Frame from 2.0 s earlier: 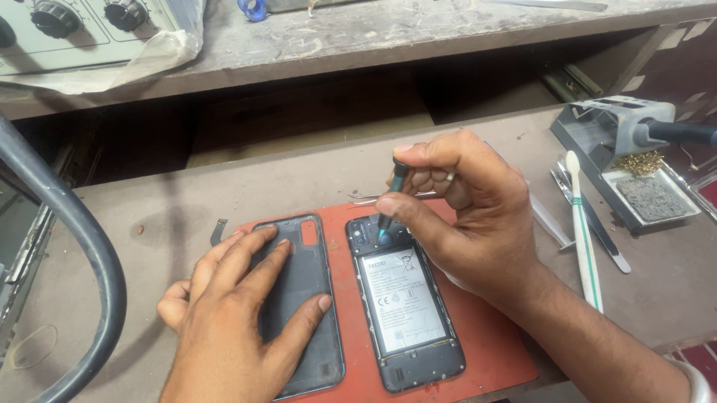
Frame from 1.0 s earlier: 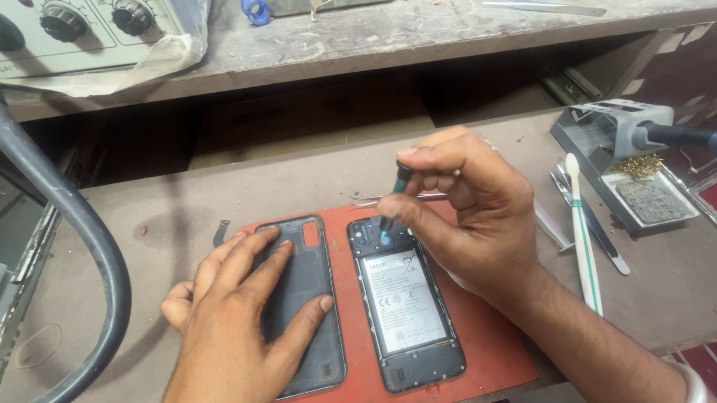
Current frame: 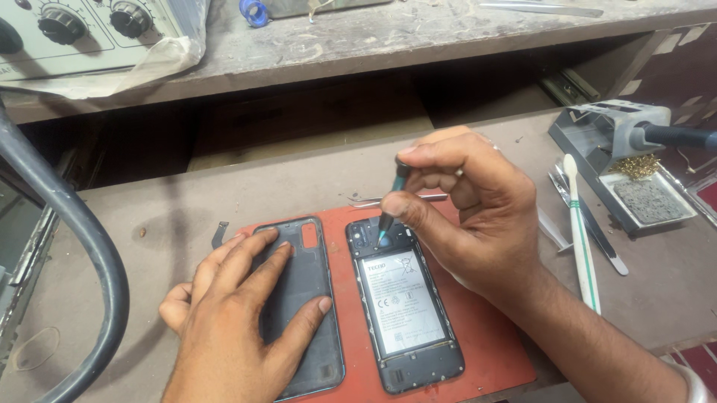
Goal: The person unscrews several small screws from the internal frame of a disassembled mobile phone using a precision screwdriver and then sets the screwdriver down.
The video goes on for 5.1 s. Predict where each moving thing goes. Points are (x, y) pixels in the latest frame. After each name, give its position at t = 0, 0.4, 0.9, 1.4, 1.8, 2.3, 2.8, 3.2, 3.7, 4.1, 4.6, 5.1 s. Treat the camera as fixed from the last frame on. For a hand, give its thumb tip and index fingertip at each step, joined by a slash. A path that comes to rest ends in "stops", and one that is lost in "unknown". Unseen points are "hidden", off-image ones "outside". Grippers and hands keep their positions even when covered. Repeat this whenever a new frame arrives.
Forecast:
black and teal precision screwdriver: (393, 200) (392, 200) (394, 200) (392, 200) (391, 198) (394, 192) (392, 185) stops
right hand: (400, 206)/(409, 166) (404, 197)/(407, 164) (396, 207)/(406, 170) (384, 208)/(395, 156) (382, 211)/(391, 154) (393, 199)/(404, 140) (394, 190)/(413, 140) (391, 195)/(399, 147) (390, 186)/(394, 146) (393, 188)/(397, 150) (397, 188)/(398, 150) (400, 180)/(408, 154)

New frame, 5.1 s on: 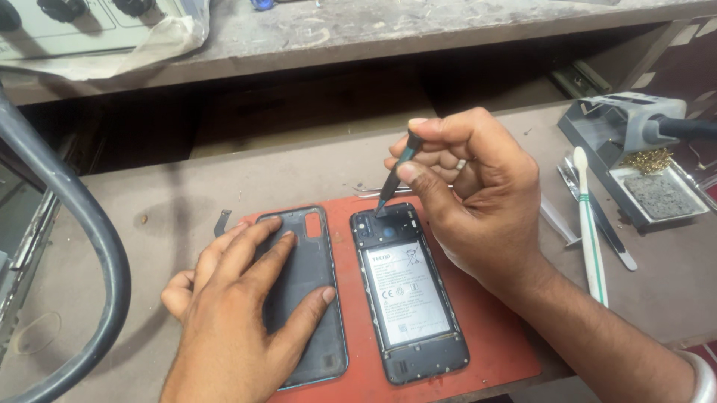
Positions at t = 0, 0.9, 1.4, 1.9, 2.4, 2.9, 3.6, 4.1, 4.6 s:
right hand: (409, 165)/(418, 138) (387, 185)/(403, 141) (387, 180)/(398, 138) (398, 177)/(409, 139) (391, 180)/(403, 144) (398, 173)/(414, 140) (413, 157)/(424, 140) (412, 162)/(423, 137) (411, 176)/(420, 141)

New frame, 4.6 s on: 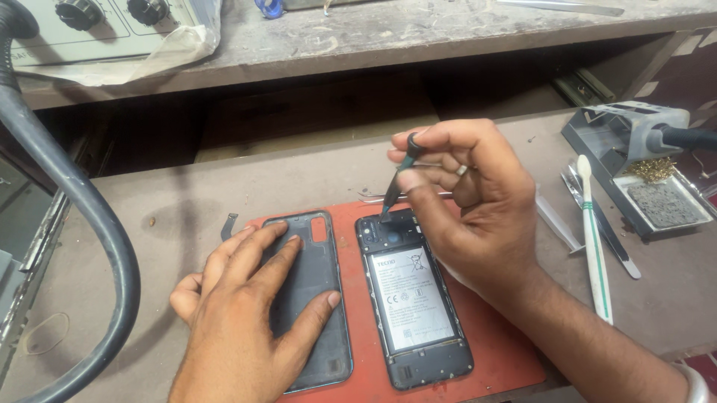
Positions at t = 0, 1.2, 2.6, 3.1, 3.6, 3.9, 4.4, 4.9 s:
black and teal precision screwdriver: (399, 178) (389, 195) (384, 201) (387, 199) (385, 204) (392, 206) (389, 207) (386, 207)
right hand: (415, 185)/(425, 151) (391, 203)/(404, 151) (382, 219)/(393, 173) (388, 204)/(403, 164) (396, 197)/(406, 167) (399, 195)/(420, 178) (390, 212)/(405, 180) (386, 215)/(401, 179)

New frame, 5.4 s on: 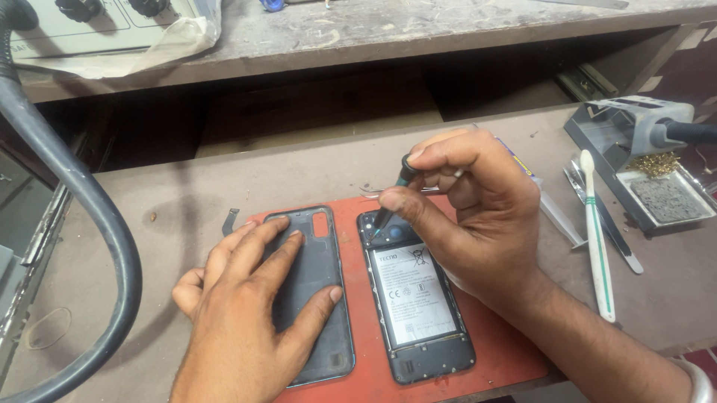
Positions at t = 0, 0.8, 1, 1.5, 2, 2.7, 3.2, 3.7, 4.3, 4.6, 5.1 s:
black and teal precision screwdriver: (393, 199) (391, 195) (390, 194) (389, 193) (383, 193) (386, 192) (390, 177) (381, 180) (382, 181) (377, 182) (384, 183)
right hand: (391, 198)/(410, 162) (394, 204)/(412, 164) (395, 187)/(408, 158) (406, 195)/(413, 161) (391, 207)/(396, 160) (400, 201)/(403, 158) (393, 192)/(412, 133) (379, 202)/(389, 144) (373, 196)/(386, 139) (383, 199)/(382, 153) (387, 195)/(392, 154)

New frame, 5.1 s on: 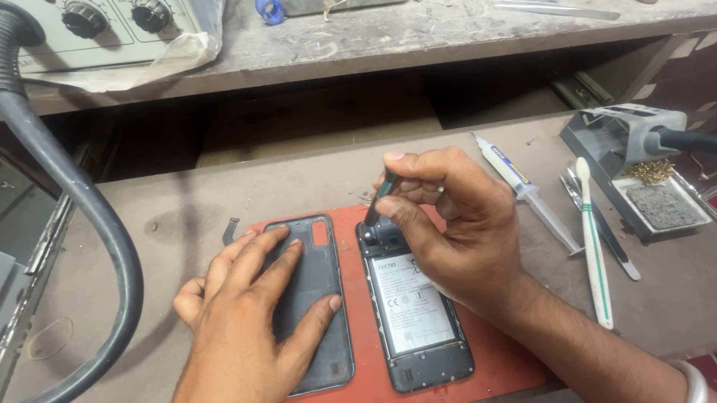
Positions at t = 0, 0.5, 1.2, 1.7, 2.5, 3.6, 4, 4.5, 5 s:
black and teal precision screwdriver: (381, 195) (377, 196) (364, 196) (366, 195) (370, 198) (379, 191) (378, 194) (379, 194) (389, 198)
right hand: (384, 206)/(389, 166) (380, 204)/(388, 165) (375, 204)/(374, 155) (373, 211)/(377, 156) (379, 201)/(377, 160) (384, 207)/(390, 156) (392, 209)/(394, 167) (392, 205)/(396, 166) (392, 194)/(408, 161)

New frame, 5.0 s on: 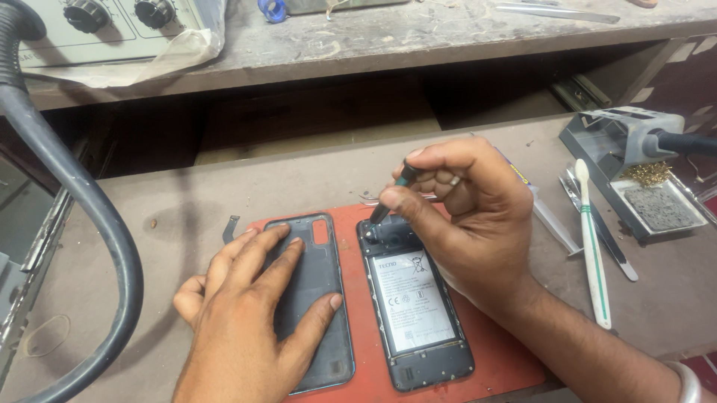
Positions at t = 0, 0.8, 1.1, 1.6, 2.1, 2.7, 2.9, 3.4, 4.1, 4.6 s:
black and teal precision screwdriver: (392, 196) (391, 190) (389, 190) (393, 182) (394, 179) (394, 180) (388, 182) stops
right hand: (395, 192)/(411, 159) (387, 195)/(404, 145) (382, 199)/(403, 149) (392, 190)/(411, 136) (398, 183)/(418, 138) (397, 184)/(421, 138) (391, 184)/(410, 141) (391, 196)/(398, 156) (396, 197)/(400, 158) (396, 193)/(400, 151)

